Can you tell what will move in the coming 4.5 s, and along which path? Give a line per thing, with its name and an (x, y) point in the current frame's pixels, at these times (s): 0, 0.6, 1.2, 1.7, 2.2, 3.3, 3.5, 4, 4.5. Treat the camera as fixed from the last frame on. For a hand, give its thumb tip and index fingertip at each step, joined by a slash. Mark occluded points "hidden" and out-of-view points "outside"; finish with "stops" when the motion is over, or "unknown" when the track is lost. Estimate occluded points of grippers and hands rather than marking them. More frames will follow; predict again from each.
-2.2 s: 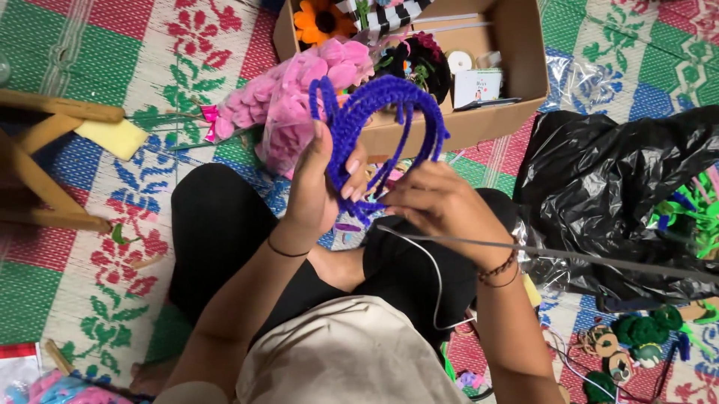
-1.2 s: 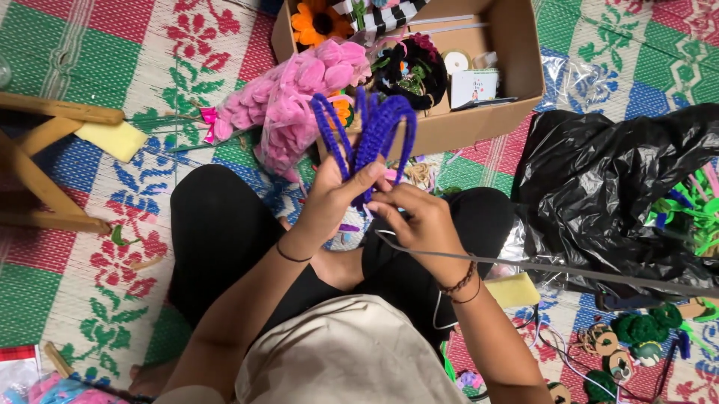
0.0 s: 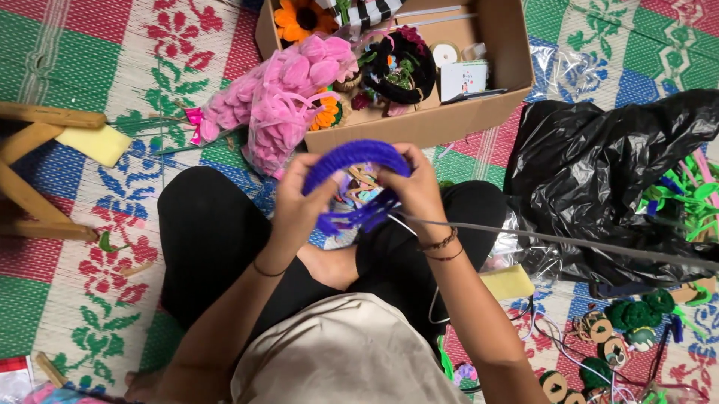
bundle of blue-purple pipe cleaners: (356, 180) (351, 162) (471, 57) (464, 27) (426, 61) (404, 157) (403, 163) (390, 176) (371, 173)
left hand: (341, 177)/(330, 163) (335, 166)/(317, 140) (352, 180)/(349, 160) (332, 194)/(335, 182) (343, 156)/(354, 146) (339, 187)/(350, 192) (341, 204)/(354, 174) (377, 213)/(372, 186) (348, 182)/(353, 192)
right hand: (376, 176)/(386, 153) (373, 169)/(383, 168) (472, 88)/(465, 96) (464, 52)/(457, 58) (431, 72)/(430, 77) (428, 150)/(428, 136) (436, 147)/(436, 132) (418, 152)/(416, 128) (397, 139)/(389, 123)

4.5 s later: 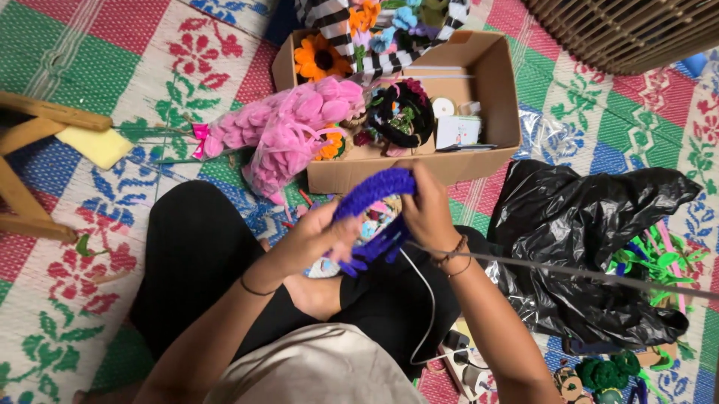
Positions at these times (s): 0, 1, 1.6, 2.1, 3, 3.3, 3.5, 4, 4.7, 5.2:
bundle of blue-purple pipe cleaners: (373, 213) (299, 187) (290, 193) (287, 199) (318, 186) (321, 190) (329, 188) (329, 179) (343, 200) (335, 203)
short tan pipe cleaner piece: hidden (351, 207) (342, 208) (339, 206) (329, 212) (365, 198) (369, 189) (350, 202) (334, 218) (322, 230)
left hand: (353, 220)/(355, 229) (280, 189)/(288, 205) (274, 195)/(284, 211) (272, 200)/(280, 214) (328, 214)/(315, 204) (333, 213)/(322, 205) (347, 217)/(332, 204) (343, 212)/(332, 190) (342, 232)/(334, 223) (343, 238)/(339, 225)
right hand: (400, 184)/(394, 169) (360, 225)/(360, 213) (358, 222)/(355, 216) (343, 215)/(347, 209) (332, 230)/(333, 225) (365, 200)/(362, 204) (373, 194)/(369, 199) (361, 204)/(361, 208) (349, 216)/(343, 217) (346, 219)/(333, 212)

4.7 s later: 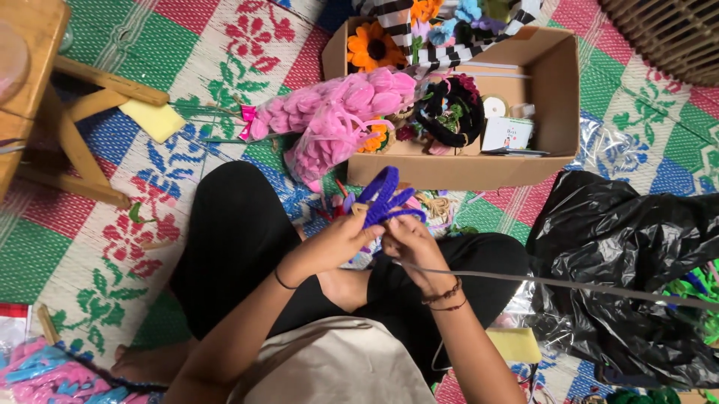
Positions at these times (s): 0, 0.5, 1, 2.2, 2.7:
bundle of blue-purple pipe cleaners: (385, 202) (376, 203) (364, 194) (357, 221) (359, 238)
short tan pipe cleaner piece: (373, 219) (360, 229) (346, 222) (369, 244) hidden
left hand: (381, 235)/(373, 223) (382, 242)/(378, 227) (374, 227)/(367, 206) (372, 253)/(361, 264) (376, 261)/(364, 268)
right hand: (390, 220)/(383, 220) (385, 221)/(372, 212) (369, 242)/(367, 214) (370, 251)/(366, 247) (363, 242)/(366, 234)

